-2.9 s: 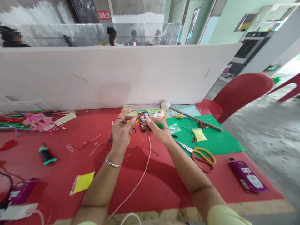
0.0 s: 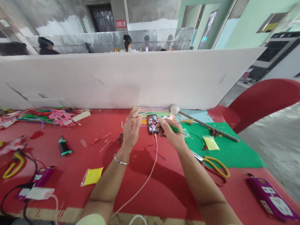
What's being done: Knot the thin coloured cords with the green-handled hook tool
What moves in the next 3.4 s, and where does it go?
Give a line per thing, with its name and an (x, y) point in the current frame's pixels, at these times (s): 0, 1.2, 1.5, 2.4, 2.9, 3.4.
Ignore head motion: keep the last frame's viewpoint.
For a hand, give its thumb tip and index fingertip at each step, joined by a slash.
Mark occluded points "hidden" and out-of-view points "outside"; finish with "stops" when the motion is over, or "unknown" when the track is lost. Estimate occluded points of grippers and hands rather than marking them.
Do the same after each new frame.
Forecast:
green-handled hook tool: (173, 128) (174, 128) (175, 129) (177, 127) (181, 123) (184, 123)
thin coloured cords: (146, 125) (148, 126) (149, 126) (157, 124) (161, 126) (161, 126)
left hand: (141, 117)/(143, 121) (148, 129)/(147, 115) (148, 128)/(148, 115) (157, 132)/(157, 120) (158, 129)/(156, 130) (155, 130)/(154, 128)
right hand: (161, 119)/(156, 127) (162, 119)/(158, 127) (162, 119)/(158, 127) (165, 117)/(160, 126) (172, 115)/(166, 125) (173, 115)/(168, 125)

